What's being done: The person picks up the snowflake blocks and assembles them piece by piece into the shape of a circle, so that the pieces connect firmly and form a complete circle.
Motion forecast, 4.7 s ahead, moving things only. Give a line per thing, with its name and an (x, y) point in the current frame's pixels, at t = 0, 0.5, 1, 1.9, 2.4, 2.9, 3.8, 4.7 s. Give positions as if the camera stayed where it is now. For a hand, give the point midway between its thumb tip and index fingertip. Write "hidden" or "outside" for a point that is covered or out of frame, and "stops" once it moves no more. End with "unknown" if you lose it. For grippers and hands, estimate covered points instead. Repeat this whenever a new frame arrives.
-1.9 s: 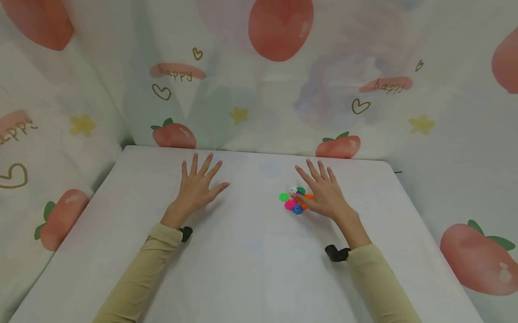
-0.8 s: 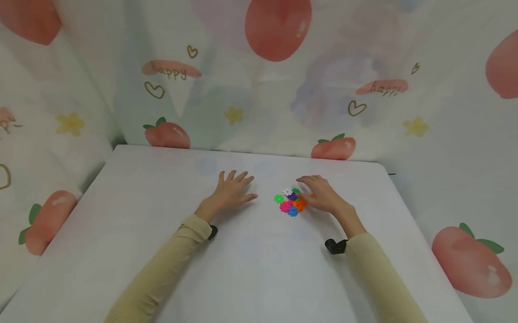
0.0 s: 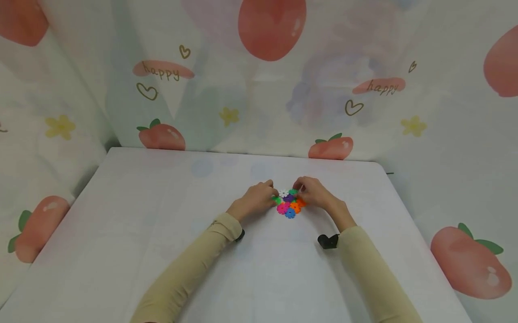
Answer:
lime green snowflake block: (278, 200) (265, 203) (247, 195) (245, 196) (245, 204) (242, 207) (238, 205) (242, 210)
mint green snowflake block: (293, 192) (292, 191) (271, 190) (251, 196) (252, 202) (246, 199) (242, 197) (245, 202)
purple snowflake block: (289, 198) (289, 198) hidden hidden hidden hidden (286, 197) (270, 199)
left hand: (286, 200) (274, 202) (257, 195) (252, 198) (259, 196) (254, 200) (251, 198) (254, 203)
right hand: (303, 193) (301, 190) (281, 188) (262, 193) (263, 196) (275, 191) (295, 197) (281, 197)

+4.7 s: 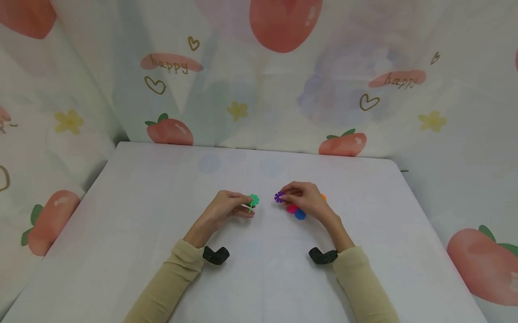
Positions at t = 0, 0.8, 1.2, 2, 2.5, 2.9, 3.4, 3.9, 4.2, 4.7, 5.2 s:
lime green snowflake block: (251, 208) (252, 211) (250, 211) (252, 217) (252, 214) (252, 214) (253, 215) (253, 216) (253, 216) (253, 217) (256, 220)
mint green snowflake block: (254, 200) (255, 203) (253, 203) (254, 209) (252, 208) (251, 207) (252, 208) (251, 208) (252, 209) (252, 210) (255, 213)
purple snowflake block: (279, 196) (264, 200) (262, 199) (258, 201) (257, 198) (256, 197) (256, 198) (255, 199) (256, 199) (257, 200) (259, 203)
white snowflake block: hidden hidden hidden hidden hidden (291, 190) (286, 193) (278, 190) (270, 193) (264, 194) (264, 197)
right hand: (291, 195) (274, 198) (272, 198) (271, 198) (290, 188) (298, 189) (296, 190) (288, 187) (280, 190) (274, 190) (273, 194)

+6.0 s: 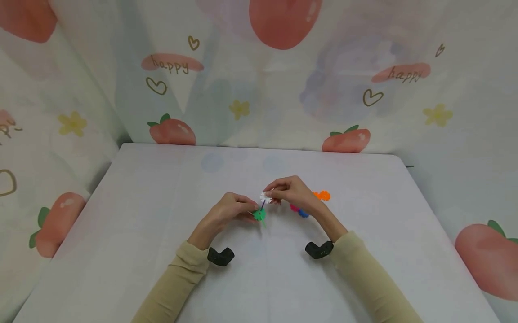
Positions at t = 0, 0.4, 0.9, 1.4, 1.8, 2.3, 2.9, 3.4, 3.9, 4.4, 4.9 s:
lime green snowflake block: (262, 223) (260, 226) (256, 226) (257, 225) (257, 224) (257, 224) (258, 227) (261, 230) (268, 236) (265, 234) (264, 233)
mint green snowflake block: (260, 214) (254, 218) (251, 217) (251, 217) (252, 216) (251, 216) (253, 218) (255, 222) (260, 229) (256, 228) (255, 227)
purple snowflake block: (263, 205) (256, 209) (253, 208) (253, 208) (253, 206) (254, 206) (255, 209) (257, 213) (259, 219) (254, 218) (253, 216)
white snowflake block: (265, 197) (259, 200) (255, 200) (255, 200) (254, 198) (255, 199) (257, 201) (259, 205) (260, 210) (254, 210) (252, 209)
pink snowflake block: (295, 209) (295, 209) (295, 209) (295, 206) (294, 205) (273, 194) (265, 197) (265, 200) (266, 203) (260, 200) (258, 198)
right hand: (275, 193) (268, 194) (283, 193) (304, 200) (305, 204) (284, 193) (277, 193) (276, 197) (276, 198) (285, 189) (306, 190)

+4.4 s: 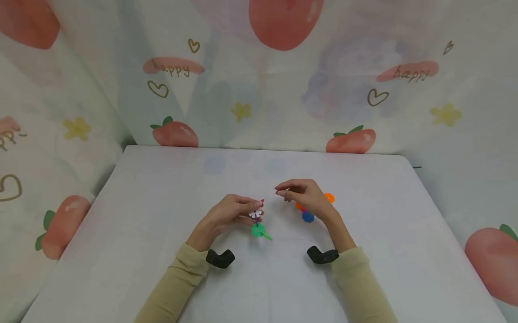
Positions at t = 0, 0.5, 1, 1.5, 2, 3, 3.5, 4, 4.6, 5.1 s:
lime green snowflake block: hidden (306, 201) (307, 198) (307, 202) (303, 197) (272, 197) (266, 201) stops
right hand: (287, 192) (309, 192) (318, 198) (314, 204) (313, 196) (281, 195) (274, 198) stops

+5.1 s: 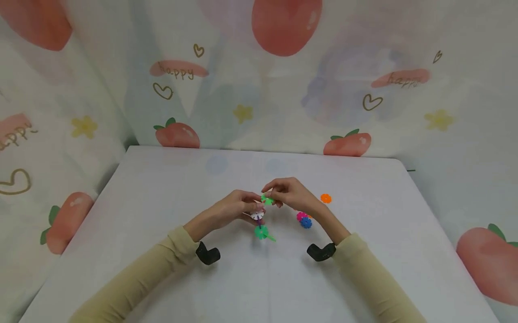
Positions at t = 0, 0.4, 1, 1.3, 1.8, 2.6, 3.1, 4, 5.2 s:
lime green snowflake block: (271, 238) (274, 242) (255, 238) (257, 237) (263, 234) (269, 236) (272, 238) (286, 247) (275, 240)
mint green snowflake block: (261, 232) (264, 238) (245, 235) (248, 232) (253, 230) (259, 231) (261, 235) (275, 246) (265, 239)
purple snowflake block: (259, 223) (261, 228) (242, 225) (244, 223) (250, 221) (255, 223) (257, 226) (269, 237) (258, 231)
white snowflake block: (257, 214) (257, 219) (239, 215) (241, 214) (247, 212) (251, 214) (253, 219) (264, 229) (253, 223)
pink snowflake block: (262, 206) (261, 210) (243, 206) (245, 205) (251, 203) (255, 206) (256, 211) (266, 221) (254, 216)
lime green snowflake block: (267, 199) (267, 204) (248, 199) (251, 197) (256, 196) (260, 199) (260, 204) (268, 215) (258, 208)
orange snowflake block: (297, 206) (297, 206) (297, 206) (297, 206) (296, 204) (271, 195) (268, 201) (273, 208) (262, 202)
left hand: (274, 205) (273, 206) (256, 202) (258, 200) (264, 198) (267, 200) (267, 204) (282, 211) (270, 205)
right hand: (274, 194) (272, 197) (291, 196) (301, 199) (305, 202) (281, 196) (278, 201) (283, 206) (321, 210)

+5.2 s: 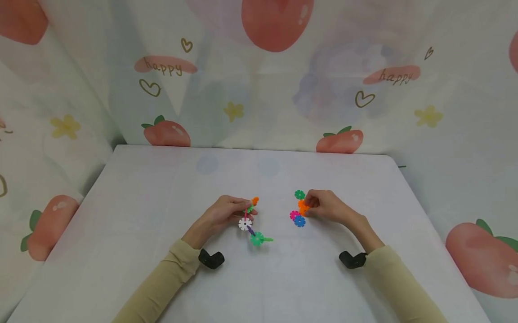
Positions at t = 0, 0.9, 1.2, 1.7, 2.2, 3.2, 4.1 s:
lime green snowflake block: (268, 240) (269, 240) (270, 242) (264, 252) (291, 244) (282, 247) (281, 248)
mint green snowflake block: (257, 239) (258, 239) (259, 241) (255, 249) (283, 248) (272, 250) (271, 251)
purple snowflake block: (251, 231) (253, 231) (253, 233) (250, 241) (273, 243) (263, 245) (262, 246)
white snowflake block: (245, 223) (246, 223) (248, 225) (246, 232) (265, 240) (255, 243) (254, 243)
pink snowflake block: (247, 215) (249, 215) (250, 217) (248, 223) (262, 232) (253, 234) (253, 234)
lime green snowflake block: (250, 208) (252, 209) (253, 211) (252, 217) (259, 222) (249, 223) (249, 223)
orange snowflake block: (255, 201) (257, 201) (259, 202) (258, 210) (261, 213) (252, 215) (252, 214)
orange snowflake block: (303, 208) (273, 198) (267, 200) (265, 207) (265, 207) (256, 207) (256, 207)
blue snowflake block: (299, 221) (299, 221) (299, 221) (299, 221) (299, 221) (299, 221) (273, 204)
left hand: (263, 205) (265, 203) (267, 205) (267, 210) (274, 206) (264, 207) (264, 206)
right hand: (314, 209) (283, 196) (276, 197) (273, 201) (271, 198) (310, 220) (284, 203)

